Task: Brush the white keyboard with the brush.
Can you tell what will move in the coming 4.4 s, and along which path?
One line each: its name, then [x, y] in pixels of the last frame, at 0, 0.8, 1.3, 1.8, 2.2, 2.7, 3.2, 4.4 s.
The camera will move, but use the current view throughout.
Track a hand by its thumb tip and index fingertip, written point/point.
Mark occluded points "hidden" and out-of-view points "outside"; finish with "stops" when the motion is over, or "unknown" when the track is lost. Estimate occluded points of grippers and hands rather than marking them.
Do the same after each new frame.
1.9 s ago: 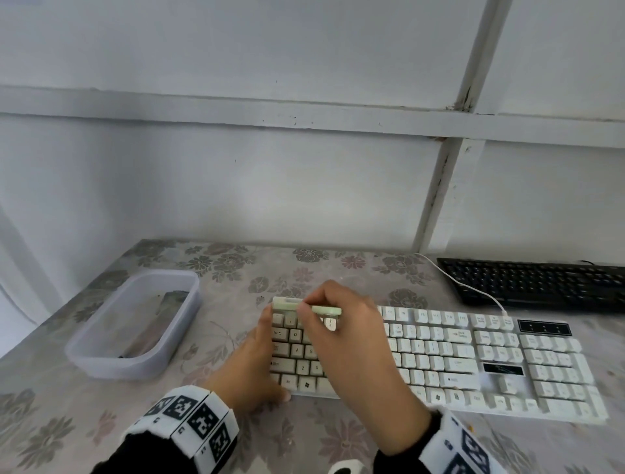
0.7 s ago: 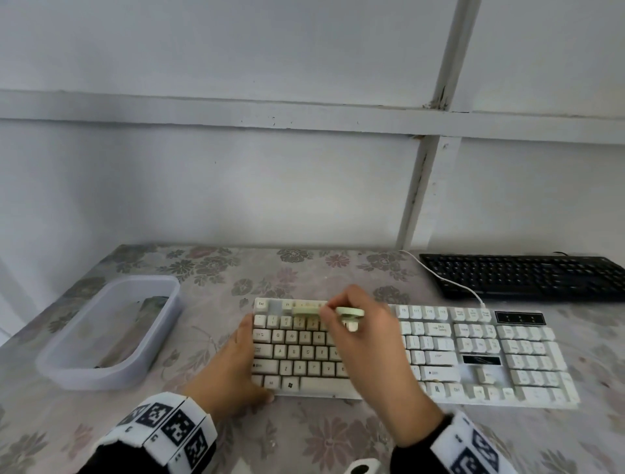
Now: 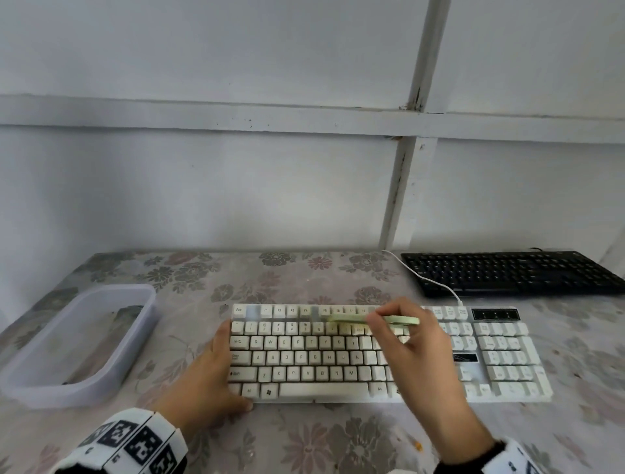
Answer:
light green brush with yellow bristles: [365, 319] [392, 319] [468, 314] [501, 314] [512, 314] [414, 295] [264, 331] [314, 338]
right hand: [369, 313]/[372, 321] [396, 315]/[401, 322] [475, 308]/[477, 316] [510, 301]/[513, 311] [521, 302]/[524, 312] [403, 290]/[406, 297] [263, 325]/[268, 321] [322, 335]/[325, 323]

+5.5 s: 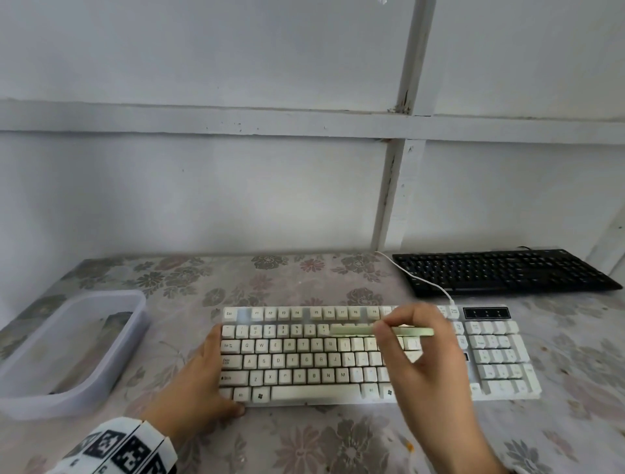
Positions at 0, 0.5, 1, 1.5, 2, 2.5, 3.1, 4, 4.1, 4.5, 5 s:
light green brush with yellow bristles: [372, 331] [409, 332] [423, 338] [486, 330] [525, 324] [560, 317] [232, 361] [269, 362] [295, 362] [347, 354] [330, 358]
right hand: [370, 326]/[379, 325] [412, 328]/[420, 329] [429, 332]/[438, 333] [491, 323]/[498, 320] [529, 313]/[536, 313] [557, 304]/[564, 309] [232, 366]/[241, 357] [277, 372]/[279, 359] [304, 372]/[305, 360] [347, 361]/[352, 351] [336, 370]/[337, 361]

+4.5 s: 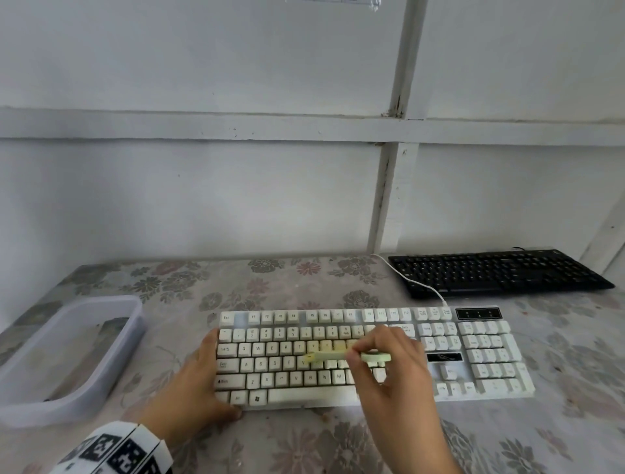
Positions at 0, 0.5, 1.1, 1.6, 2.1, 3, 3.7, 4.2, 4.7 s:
light green brush with yellow bristles: [342, 356] [325, 360] [406, 354] [412, 355] [479, 348] [550, 343] [231, 375] [244, 380] [314, 370]
left hand: [243, 412]/[236, 325] [242, 416]/[237, 324] [244, 415]/[236, 322] [245, 414]/[236, 325] [245, 418]/[242, 326] [245, 421]/[240, 324] [254, 389]/[240, 332] [252, 400]/[242, 329] [243, 416]/[242, 326]
right hand: [342, 363]/[347, 352] [331, 372]/[332, 363] [406, 358]/[417, 353] [417, 359]/[429, 362] [485, 346]/[493, 346] [556, 328]/[565, 336] [231, 383]/[241, 370] [249, 389]/[259, 375] [316, 377]/[323, 365]

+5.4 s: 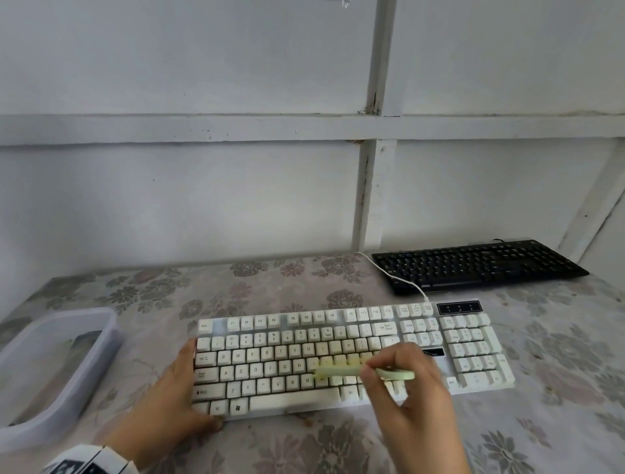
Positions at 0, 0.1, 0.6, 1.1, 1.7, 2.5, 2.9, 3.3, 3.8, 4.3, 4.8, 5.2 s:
light green brush with yellow bristles: [355, 371] [355, 365] [382, 371] [438, 363] [475, 354] [523, 321] [476, 346] [543, 362] [286, 377] [253, 394] [238, 407] [241, 401]
left hand: [222, 427]/[214, 331] [223, 427]/[217, 333] [223, 427]/[217, 334] [225, 427]/[219, 336] [219, 430]/[223, 335] [223, 429]/[221, 334] [220, 430]/[219, 332] [222, 432]/[221, 334] [226, 427]/[218, 331] [226, 422]/[218, 333] [234, 413]/[218, 333] [234, 417]/[219, 332]
right hand: [352, 375]/[361, 365] [356, 373]/[363, 364] [390, 377]/[400, 375] [440, 361]/[450, 360] [482, 351]/[491, 353] [525, 317]/[534, 323] [487, 330]/[485, 318] [583, 338]/[540, 313] [278, 393]/[274, 385] [257, 411]/[259, 393] [241, 423]/[248, 404] [245, 408]/[250, 387]

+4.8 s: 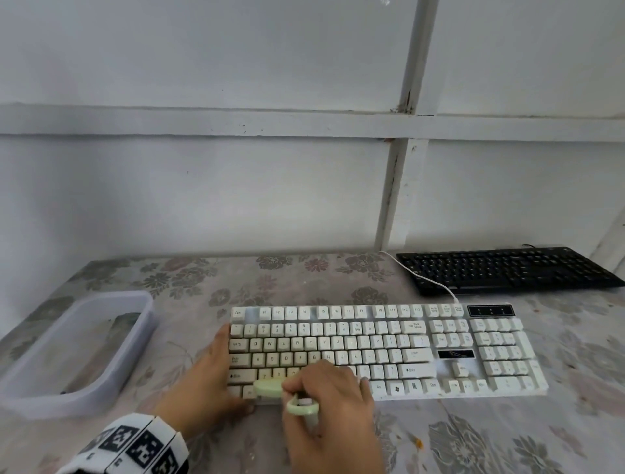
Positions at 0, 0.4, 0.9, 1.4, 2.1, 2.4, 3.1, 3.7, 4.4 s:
light green brush with yellow bristles: [278, 391] [281, 385] [298, 392] [356, 385] [422, 381] [464, 377] [549, 375] [564, 374] [606, 364]
left hand: [265, 398]/[251, 321] [265, 403]/[252, 321] [258, 411]/[255, 324] [257, 409]/[256, 323] [257, 411]/[253, 324] [253, 412]/[255, 324] stops
right hand: [281, 406]/[288, 389] [285, 392]/[289, 373] [309, 401]/[311, 384] [367, 397]/[361, 378] [437, 390]/[435, 380] [473, 386]/[477, 390] [546, 380]/[552, 374] [567, 378]/[570, 377] [603, 355]/[608, 353]

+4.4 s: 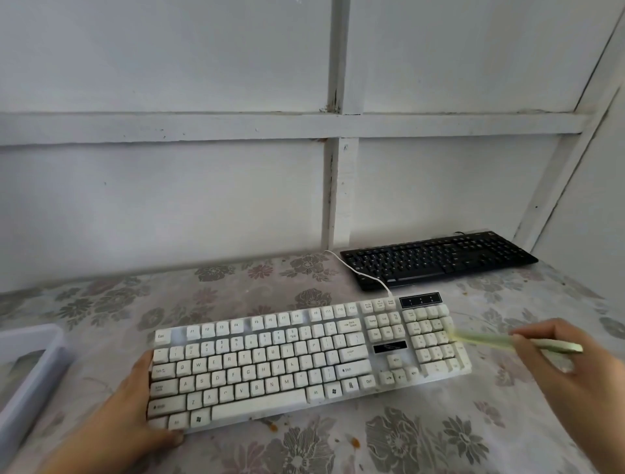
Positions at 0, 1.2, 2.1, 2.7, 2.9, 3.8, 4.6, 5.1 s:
light green brush with yellow bristles: [505, 341] [225, 423] [232, 443] [302, 418] [305, 429] [385, 403] [391, 398] [423, 394]
left hand: [180, 447]/[181, 345] [198, 439]/[187, 345] [192, 435]/[182, 342] [183, 439]/[181, 343] [185, 441]/[179, 341] [182, 443]/[182, 343] stops
right hand: [503, 332]/[505, 331] [236, 453]/[217, 429] outside/[200, 470] [297, 455]/[291, 429] [305, 461]/[296, 439] [397, 428]/[387, 410] [405, 429]/[393, 412] [442, 416]/[428, 399]

